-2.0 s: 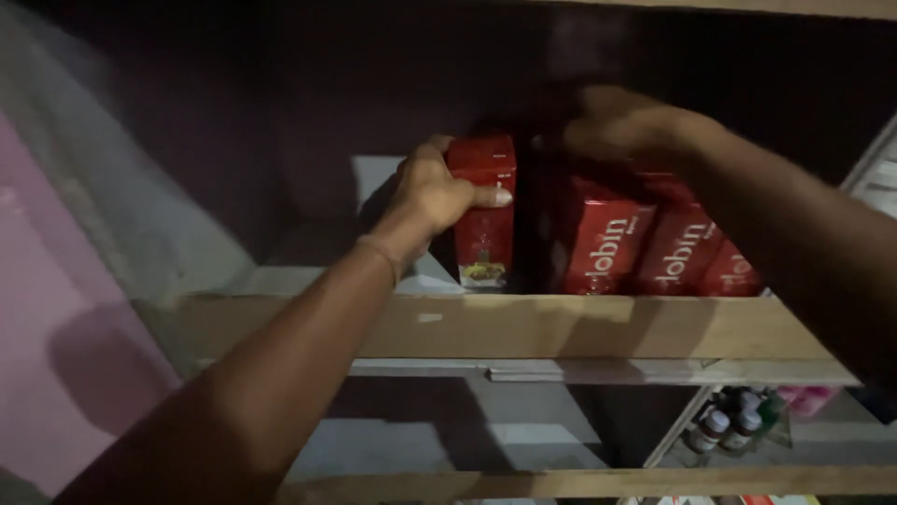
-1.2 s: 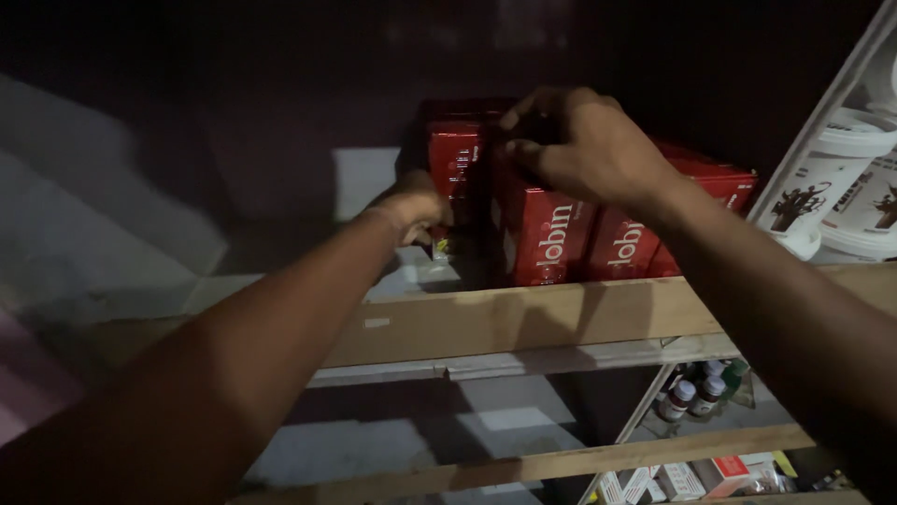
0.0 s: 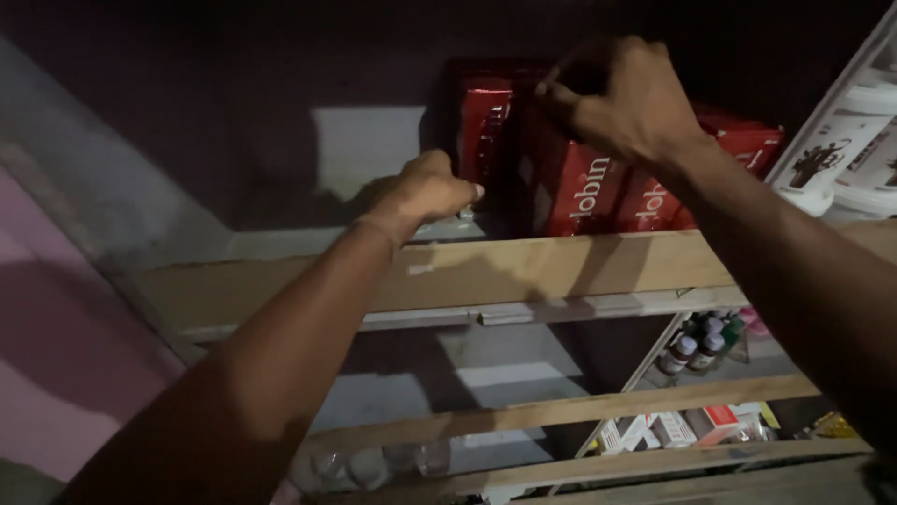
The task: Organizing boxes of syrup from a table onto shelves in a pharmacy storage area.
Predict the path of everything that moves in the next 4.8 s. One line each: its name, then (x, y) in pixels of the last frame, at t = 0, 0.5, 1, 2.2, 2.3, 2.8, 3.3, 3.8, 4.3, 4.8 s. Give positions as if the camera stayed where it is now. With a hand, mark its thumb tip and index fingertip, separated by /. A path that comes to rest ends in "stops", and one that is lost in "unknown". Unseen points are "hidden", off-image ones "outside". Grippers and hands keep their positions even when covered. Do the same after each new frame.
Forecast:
left hand: (477, 191)/(453, 185) (447, 190)/(449, 191) (540, 401)/(529, 455) unknown
right hand: (549, 93)/(593, 112) (557, 105)/(580, 95) (616, 365)/(559, 365) unknown

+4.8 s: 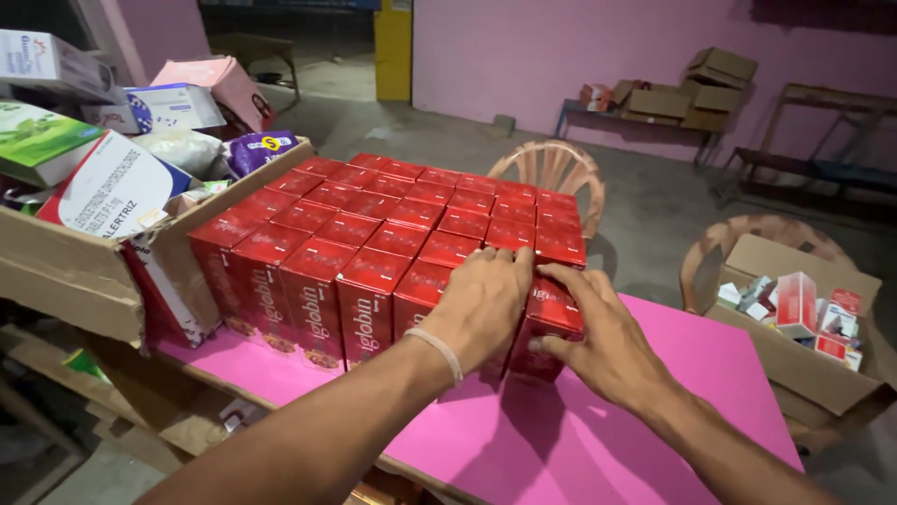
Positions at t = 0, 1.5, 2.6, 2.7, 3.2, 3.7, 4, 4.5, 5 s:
red Iglobin syrup box: (502, 320) (566, 388) outside outside outside outside outside outside outside
red Iglobin syrup box: (547, 321) (719, 411) outside outside outside hidden hidden outside outside
left hand: (514, 292)/(521, 265) (693, 428)/(667, 318) outside outside outside outside outside outside outside
right hand: (537, 348)/(544, 264) (716, 424)/(701, 329) outside outside outside unknown

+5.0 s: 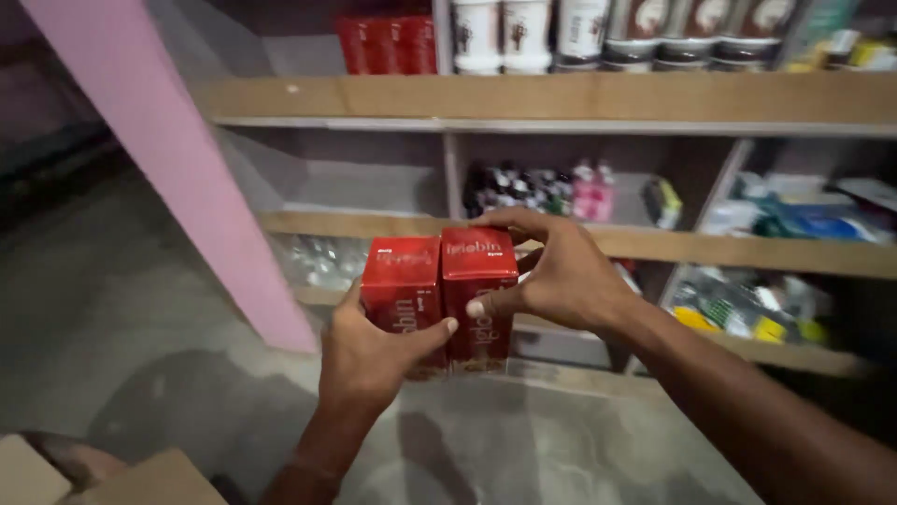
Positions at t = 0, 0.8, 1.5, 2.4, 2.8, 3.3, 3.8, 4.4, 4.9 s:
red Iglobin syrup box: (405, 304) (188, 101) (130, 49) (186, 37) (241, 67) (263, 72) (251, 67) (211, 48) (159, 9)
red Iglobin syrup box: (478, 299) (276, 77) (300, 53) (252, 64) hidden hidden hidden hidden hidden
left hand: (450, 323)/(412, 279) (234, 121)/(224, 116) (186, 67)/(189, 60) (235, 47)/(232, 39) (287, 98)/(282, 93) (300, 106)/(287, 109) (299, 104)/(296, 115) (278, 95)/(285, 113) (294, 112)/(306, 124)
right hand: (477, 315)/(471, 231) (300, 100)/(306, 31) (337, 46)/(351, 19) (273, 30)/(298, 16) outside/(301, 10) outside/(301, 15) (265, 69)/(280, 39) (246, 52)/(251, 14) outside

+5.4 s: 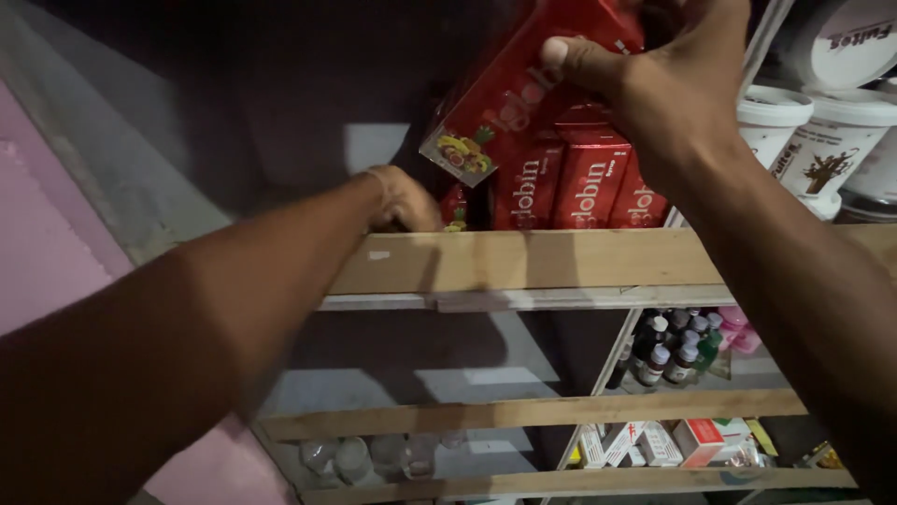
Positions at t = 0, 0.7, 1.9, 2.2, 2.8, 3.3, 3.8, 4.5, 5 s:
red Iglobin syrup box: (521, 87) (460, 178) (512, 180) (512, 180) (512, 180) (512, 180) (512, 180) hidden hidden
small white medicine blister strip: hidden (370, 206) (845, 58) (834, 64) (833, 65) (816, 129) outside outside outside
left hand: (435, 245)/(440, 241) (360, 204)/(362, 200) (627, 179)/(627, 211) (606, 210)/(601, 233) (625, 232)/(614, 254) (776, 143)/(755, 117) (805, 143)/(830, 130) outside outside
right hand: (552, 45)/outside (482, 184)/(458, 131) (895, 78)/(887, 83) (873, 87)/(884, 100) (862, 92)/(858, 106) outside/(863, 82) outside outside outside

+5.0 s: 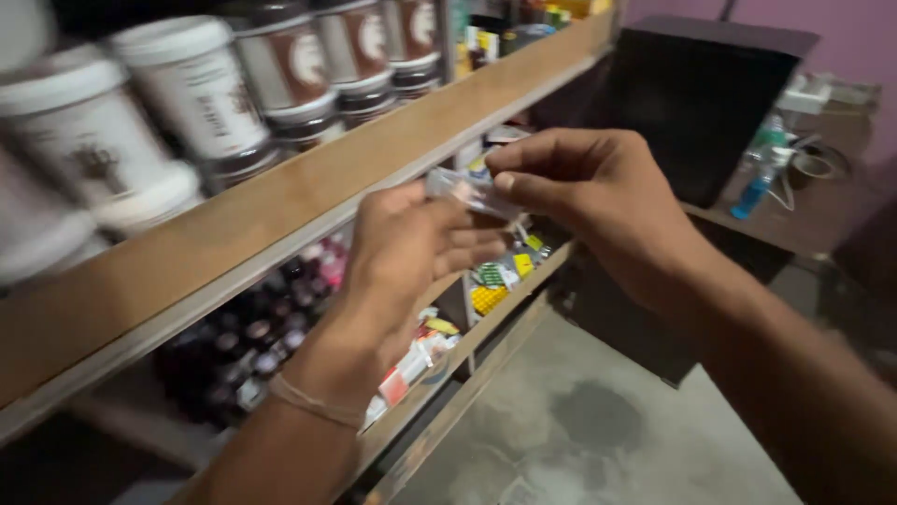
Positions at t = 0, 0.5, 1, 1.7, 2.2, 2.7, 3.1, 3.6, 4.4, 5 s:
small white medicine blister strip: (472, 194) (558, 82) (546, 65) hidden hidden hidden hidden hidden hidden hidden
left hand: (474, 194)/(493, 199) (532, 65)/(552, 83) (546, 74)/(547, 87) (566, 163)/(577, 184) (774, 366)/(754, 361) outside unknown
right hand: (505, 186)/(490, 172) (585, 84)/(578, 81) (568, 53)/(563, 47) (516, 122)/(512, 113) (636, 354)/(605, 368) outside unknown

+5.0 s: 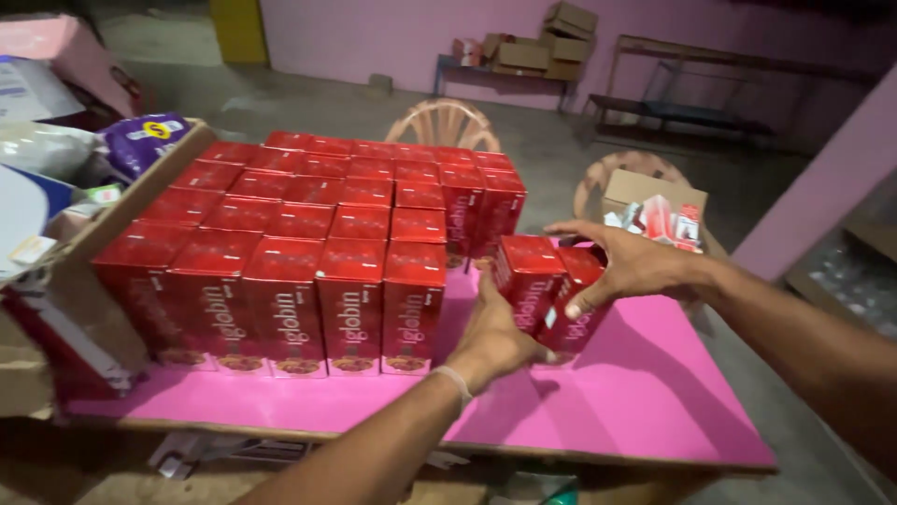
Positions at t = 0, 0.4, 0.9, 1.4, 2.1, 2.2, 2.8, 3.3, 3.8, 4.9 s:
red Iglobin syrup box: (524, 292) (558, 297) (714, 268) outside outside outside outside outside outside outside
red Iglobin syrup box: (575, 302) (620, 307) (835, 282) outside outside outside outside outside outside hidden
left hand: (562, 360)/(497, 270) (577, 316)/(548, 258) (873, 249)/(830, 233) outside outside outside outside outside outside outside
right hand: (567, 315)/(544, 237) (636, 310)/(636, 248) outside/(868, 202) outside outside outside outside outside outside outside

